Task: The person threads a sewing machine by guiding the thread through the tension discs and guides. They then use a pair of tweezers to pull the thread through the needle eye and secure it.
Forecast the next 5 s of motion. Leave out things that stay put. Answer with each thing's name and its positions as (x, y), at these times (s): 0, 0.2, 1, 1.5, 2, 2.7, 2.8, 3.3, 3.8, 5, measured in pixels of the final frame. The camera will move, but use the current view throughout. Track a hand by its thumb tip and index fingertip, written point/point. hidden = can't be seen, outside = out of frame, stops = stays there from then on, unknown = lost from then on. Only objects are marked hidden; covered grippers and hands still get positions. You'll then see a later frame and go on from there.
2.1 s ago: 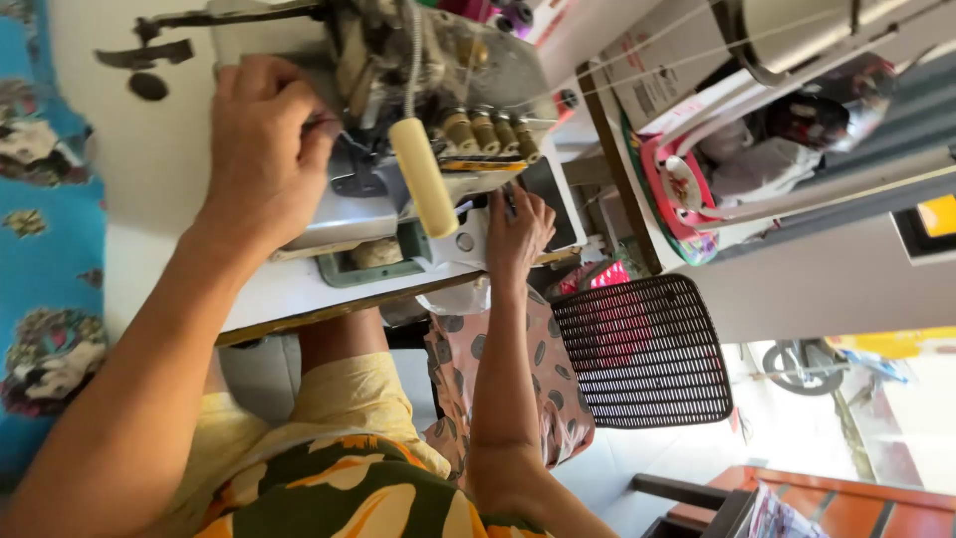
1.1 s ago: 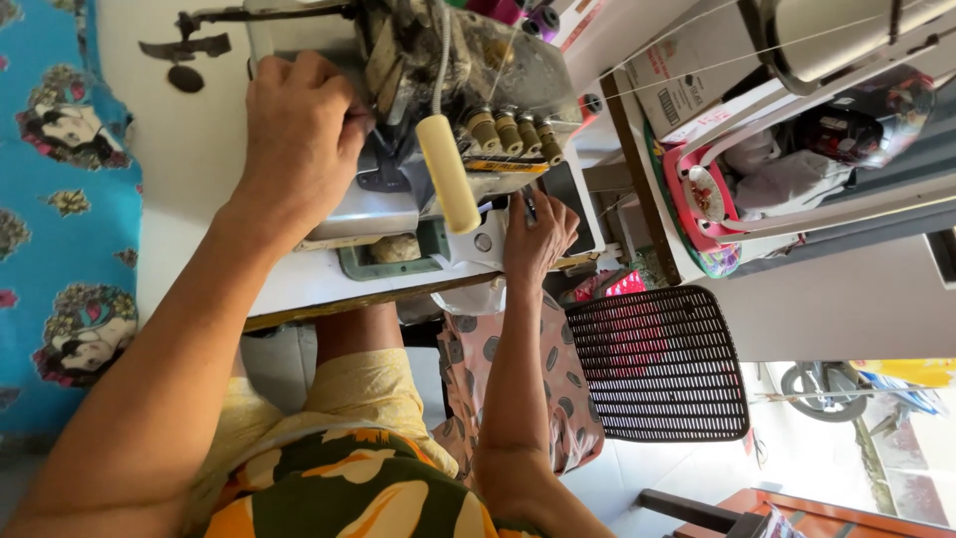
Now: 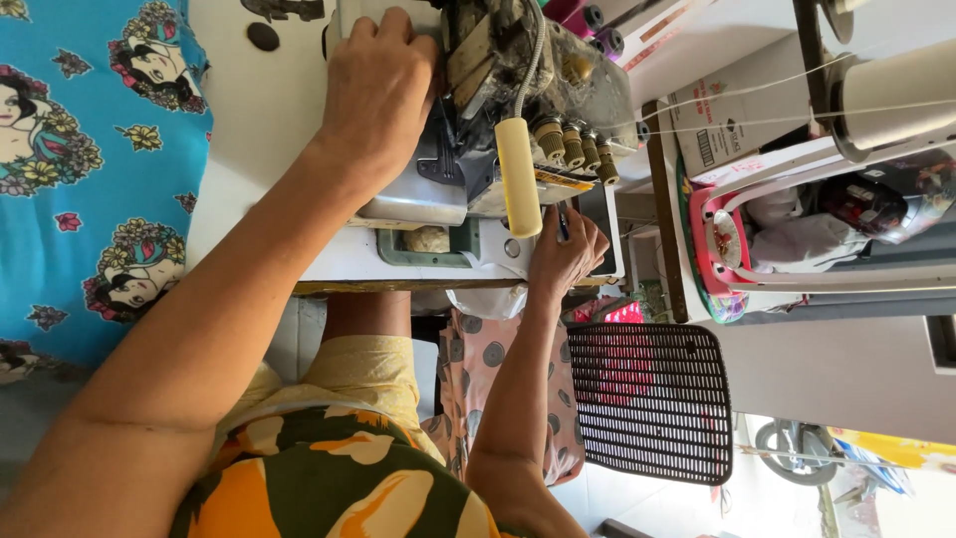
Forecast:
white sewing thread: (444, 117) (441, 116) (439, 111) (435, 110) (442, 126) (431, 107) (431, 107) (425, 106) (441, 127) (455, 156)
left hand: (419, 88)/(413, 69) (403, 70)/(409, 66) (381, 68)/(404, 52) (384, 54)/(395, 43) (434, 107)/(417, 80) (385, 73)/(396, 60) (378, 72)/(393, 56) (347, 67)/(378, 26) (384, 113)/(406, 90) (439, 166)/(444, 174)
right hand: (553, 209)/(563, 208) (554, 210)/(569, 209) (552, 209)/(566, 208) (552, 211)/(567, 208) (555, 209)/(569, 209) (553, 209)/(569, 208) (554, 210)/(569, 209) (555, 210)/(572, 207) (596, 201)/(604, 190) (497, 210)/(475, 239)

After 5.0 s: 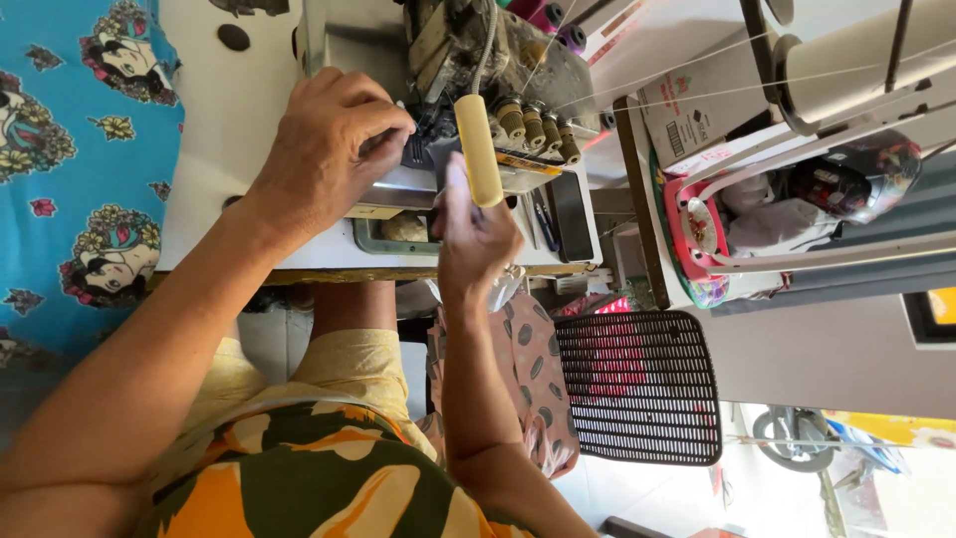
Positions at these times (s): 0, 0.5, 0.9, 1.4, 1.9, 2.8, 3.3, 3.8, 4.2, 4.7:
white sewing thread: (409, 120) (428, 121) (462, 127) (478, 126) (613, 50) outside (534, 13) (562, 38) (562, 41) (567, 21)
left hand: (396, 133)/(401, 139) (401, 125)/(416, 111) (463, 124)/(456, 117) (468, 126)/(467, 115) (461, 117)/(474, 113) (450, 104)/(463, 89) (422, 101)/(429, 85) (446, 97)/(461, 89) (430, 100)/(449, 93) (435, 92)/(440, 88)
right hand: (452, 170)/(435, 201) (451, 141)/(445, 133) (452, 145)/(453, 137) (505, 181)/(502, 182) outside outside unknown

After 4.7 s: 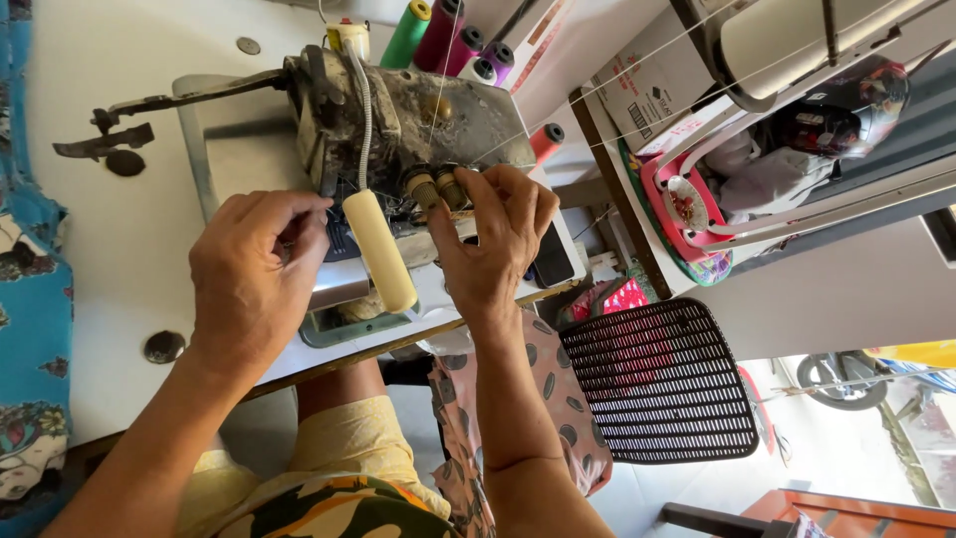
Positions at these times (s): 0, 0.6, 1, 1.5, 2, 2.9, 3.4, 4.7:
white sewing thread: (439, 102) (437, 93) (433, 105) (435, 114) (437, 108) (439, 120) (422, 156) (435, 164)
left hand: (314, 213)/(317, 208) (311, 219)/(328, 214) (337, 343)/(344, 316) (334, 470)/(333, 477) (295, 486)/(302, 489) (298, 495)/(291, 510) (324, 505)/(305, 527) (376, 302)/(384, 304)
right hand: (442, 197)/(459, 173) (442, 175)/(450, 154) (444, 178)/(448, 159) (440, 209)/(439, 192) (435, 216)/(440, 194) (432, 211)/(432, 196) (340, 362)/(333, 330) (423, 419)/(402, 440)

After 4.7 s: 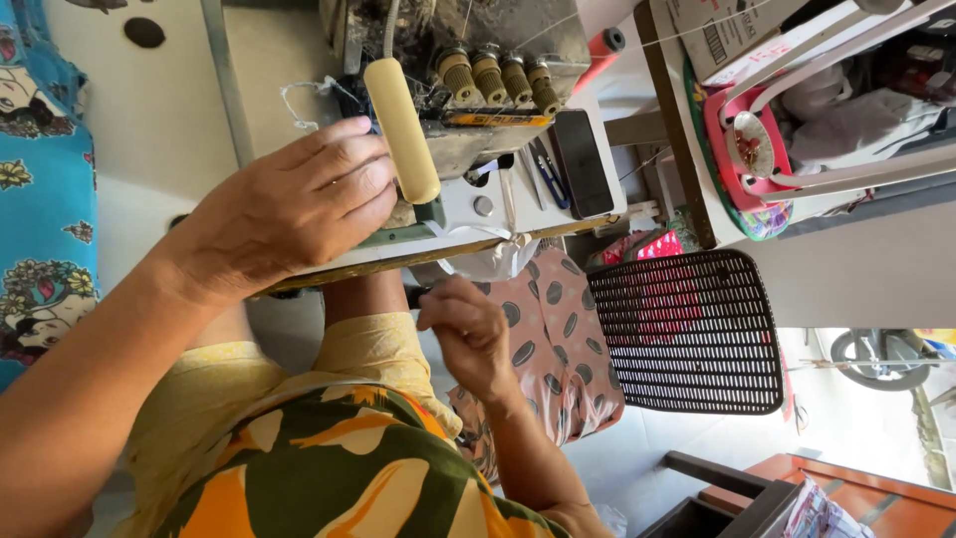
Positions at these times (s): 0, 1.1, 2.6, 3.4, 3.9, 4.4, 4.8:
white sewing thread: (465, 24) (450, 39) outside outside outside outside outside
left hand: (385, 184)/(394, 187) (349, 248)/(379, 230) (370, 212)/(374, 217) (382, 213)/(373, 214) (383, 215)/(371, 217) (383, 222)/(370, 219) (337, 252)/(357, 262)
right hand: (431, 325)/(407, 342) (390, 259)/(376, 256) (473, 94)/(489, 64) (474, 91)/(488, 63) (475, 94)/(488, 65) (473, 90)/(488, 62) (468, 95)/(495, 64)

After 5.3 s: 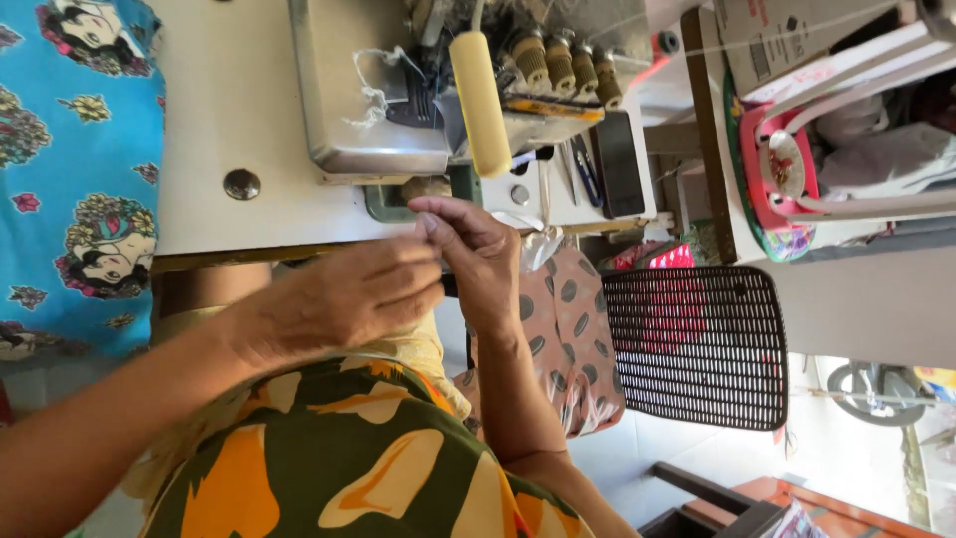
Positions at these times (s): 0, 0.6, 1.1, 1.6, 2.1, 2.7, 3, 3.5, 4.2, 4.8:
metal tweezers: (568, 173) (568, 173) (568, 173) (568, 173) (568, 173) (568, 173) (556, 155) (650, 100) hidden hidden
dark blue thread snips: (587, 172) (587, 172) (593, 158) (542, 268) (459, 254) (580, 152) (549, 173) stops
white sewing thread: (435, 212) hidden hidden hidden (447, 187) (412, 182) (391, 179) (349, 173) (346, 138) (347, 129)
left hand: (420, 280)/(439, 288) (474, 200)/(450, 219) (450, 240)/(440, 248) (428, 182)/(416, 206) (430, 186)/(415, 212) (417, 210)/(411, 215) (382, 223)/(378, 206) (335, 212)/(326, 192) (321, 185)/(322, 164) (311, 164)/(313, 152)
right hand: (423, 219)/(417, 203) (564, 221)/(561, 213) (587, 175)/(597, 175) (554, 234)/(555, 209) (444, 254)/(449, 233) (595, 177)/(602, 142) (549, 161)/(555, 168) (627, 131)/(623, 134) (608, 77)/(594, 56) (592, 118)/(610, 82)

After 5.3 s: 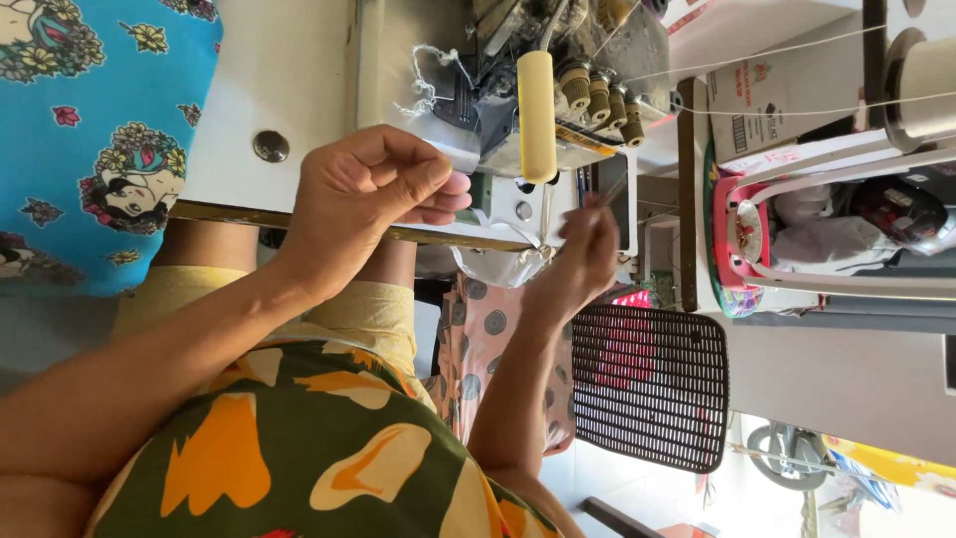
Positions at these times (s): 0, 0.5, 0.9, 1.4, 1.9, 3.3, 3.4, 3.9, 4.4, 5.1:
metal tweezers: (606, 199) (500, 208) (505, 185) (497, 198) (512, 203) (511, 171) (524, 176) (532, 254) (546, 187) (527, 156)
white sewing thread: (466, 138) (485, 133) (479, 131) (478, 132) (482, 132) (473, 114) (477, 114) (489, 114) (483, 125) (472, 113)
left hand: (443, 171)/(447, 169) (445, 170)/(466, 163) (449, 166)/(472, 156) (451, 157)/(469, 162) (455, 157)/(471, 162) (462, 110)/(456, 118) (460, 106)/(456, 115) (463, 104)/(453, 119) (477, 120)/(471, 145) (453, 70)/(458, 76)
right hand: (594, 215)/(580, 198) (488, 232)/(497, 214) (490, 214)/(497, 201) (488, 221)/(494, 207) (492, 219)/(495, 209) (487, 200)/(495, 187) (494, 206)/(499, 194) (493, 265)/(499, 271) (491, 212)/(497, 209) (492, 184)/(492, 214)

